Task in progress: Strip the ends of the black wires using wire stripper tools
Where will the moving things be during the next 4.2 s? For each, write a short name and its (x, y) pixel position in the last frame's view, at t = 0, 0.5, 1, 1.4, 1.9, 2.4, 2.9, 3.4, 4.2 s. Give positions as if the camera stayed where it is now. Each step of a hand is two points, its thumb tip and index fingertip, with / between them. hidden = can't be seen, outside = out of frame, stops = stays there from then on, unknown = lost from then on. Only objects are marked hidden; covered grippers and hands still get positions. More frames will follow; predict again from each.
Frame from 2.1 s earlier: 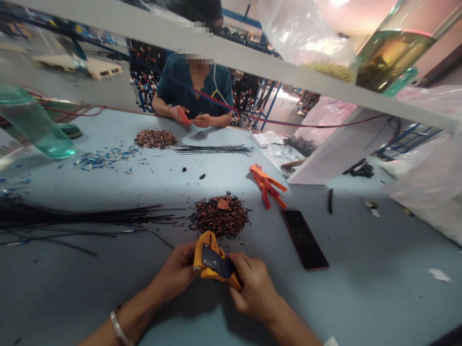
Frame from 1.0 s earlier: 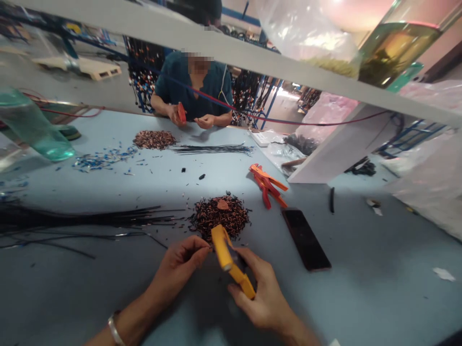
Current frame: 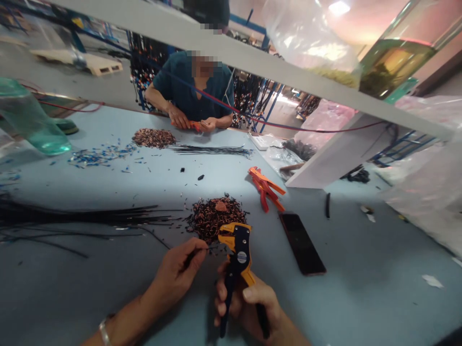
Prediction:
yellow and black wire stripper: (240, 269) (239, 271) (242, 273) (238, 273) (236, 279) (241, 274) (238, 275) (239, 274) (237, 278)
right hand: (247, 297)/(226, 271) (246, 300)/(225, 280) (250, 309)/(227, 285) (246, 307)/(223, 285) (245, 323)/(222, 291) (250, 313)/(229, 284) (248, 318)/(227, 287) (249, 316)/(226, 286) (246, 322)/(224, 293)

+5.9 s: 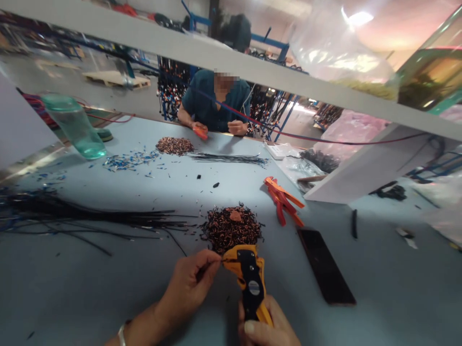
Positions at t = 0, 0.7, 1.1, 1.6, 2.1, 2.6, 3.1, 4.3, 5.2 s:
yellow and black wire stripper: (252, 286) (252, 290) (250, 293) (250, 295) (254, 293) (252, 291) (252, 292) (227, 288) (227, 284)
thin black wire: (205, 268) (202, 263) (205, 264) (205, 267) (206, 266) (203, 263) (205, 269) (195, 248) (195, 247)
left hand: (220, 261)/(225, 271) (218, 258)/(220, 269) (221, 261)/(226, 269) (222, 264)/(228, 269) (222, 264)/(227, 272) (218, 260)/(220, 270) (223, 265)/(222, 278) (243, 291)/(244, 288) (244, 290)/(243, 285)
right hand: (251, 326)/(248, 314) outside/(240, 307) outside/(238, 308) outside/(241, 316) (254, 338)/(244, 313) (256, 345)/(239, 305) (247, 333)/(247, 306) (252, 314)/(243, 277) (253, 310)/(243, 276)

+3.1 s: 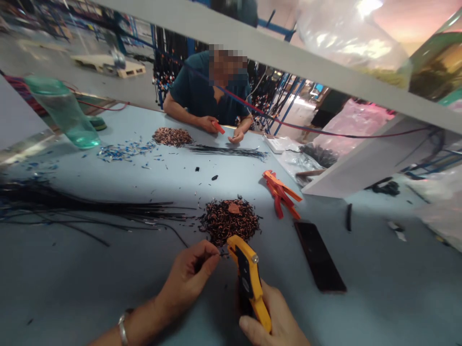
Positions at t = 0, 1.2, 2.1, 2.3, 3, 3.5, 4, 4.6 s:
yellow and black wire stripper: (248, 282) (224, 278) (224, 274) (225, 272) (227, 271) (227, 274) (228, 279) (241, 271)
thin black wire: (202, 260) (193, 240) (193, 239) (192, 237) (190, 241) (191, 239) (192, 239) (209, 269)
left hand: (221, 257)/(220, 269) (240, 281)/(241, 278) (241, 280)/(240, 276) (242, 280)/(239, 279) (236, 276)/(237, 280) (241, 280)/(237, 284) (246, 288)/(239, 289) (229, 268)/(234, 280)
right hand: (243, 320)/(243, 294) (248, 302)/(239, 268) (249, 299)/(240, 266) (250, 296)/(240, 269) (244, 299)/(236, 273) (241, 297)/(237, 268) (245, 300)/(239, 274) (244, 302)/(251, 301)

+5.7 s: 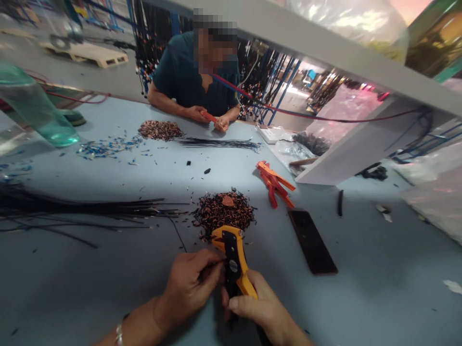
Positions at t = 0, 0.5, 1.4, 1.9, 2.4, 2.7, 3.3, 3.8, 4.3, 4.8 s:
yellow and black wire stripper: (235, 269) (244, 266) (253, 264) (243, 273) (235, 278) (235, 278) (246, 265) (244, 272) stops
thin black wire: (207, 268) (206, 265) (201, 249) (203, 251) (199, 252) (198, 252) (191, 247) (194, 252) stops
left hand: (223, 263)/(228, 269) (222, 260)/(226, 268) (215, 245)/(221, 246) (218, 251)/(221, 231) (222, 251)/(224, 251) (220, 253)/(224, 250) (209, 240)/(212, 246) (212, 247)/(217, 251) (214, 249)/(217, 255) (215, 248)/(218, 254)
right hand: (231, 305)/(228, 297) (238, 287)/(235, 282) (261, 290)/(238, 260) (255, 309)/(224, 281) (260, 314)/(218, 283) (256, 328)/(217, 285) (263, 303)/(237, 278) (255, 316)/(234, 292) (252, 319)/(236, 296) (251, 316)/(234, 290)

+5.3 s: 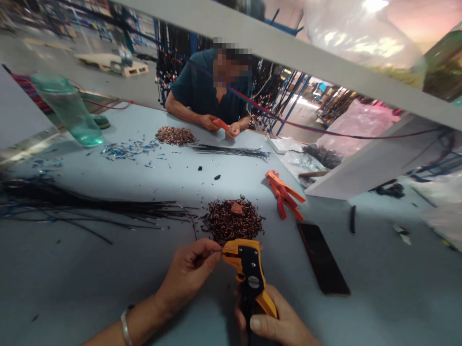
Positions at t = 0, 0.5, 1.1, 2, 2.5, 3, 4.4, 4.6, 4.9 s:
yellow and black wire stripper: (253, 285) (252, 284) (251, 279) (253, 280) (253, 281) (251, 283) (255, 278) (263, 271) (258, 274)
right hand: (257, 327)/(241, 300) (253, 322)/(243, 302) (249, 309)/(248, 302) (258, 335)/(240, 298) (261, 336)/(241, 298) (259, 342)/(237, 303) (255, 313)/(250, 307) (260, 307)/(254, 303) (260, 324)/(241, 293)

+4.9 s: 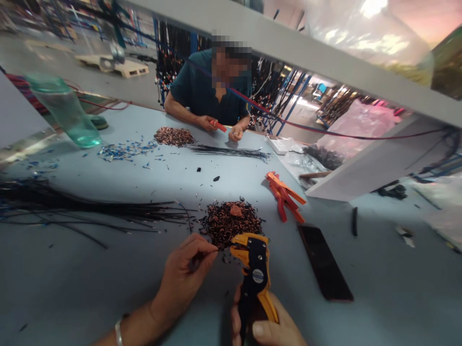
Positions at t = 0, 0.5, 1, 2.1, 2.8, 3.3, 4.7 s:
yellow and black wire stripper: (257, 280) (255, 285) (224, 298) (224, 290) (225, 289) (225, 291) (270, 275)
thin black wire: (200, 257) (199, 257) (197, 237) (202, 241) (203, 240) (205, 243) (206, 262)
left hand: (217, 252)/(222, 258) (220, 253)/(221, 263) (226, 258)/(222, 259) (238, 284)/(233, 272) (241, 287)/(236, 274) (241, 292)/(238, 288) (228, 264)/(228, 270)
right hand: (259, 334)/(240, 300) (247, 316)/(249, 291) (242, 316)/(243, 274) (250, 306)/(248, 267) (255, 308)/(249, 268) (256, 311)/(248, 269) (259, 303)/(253, 284)

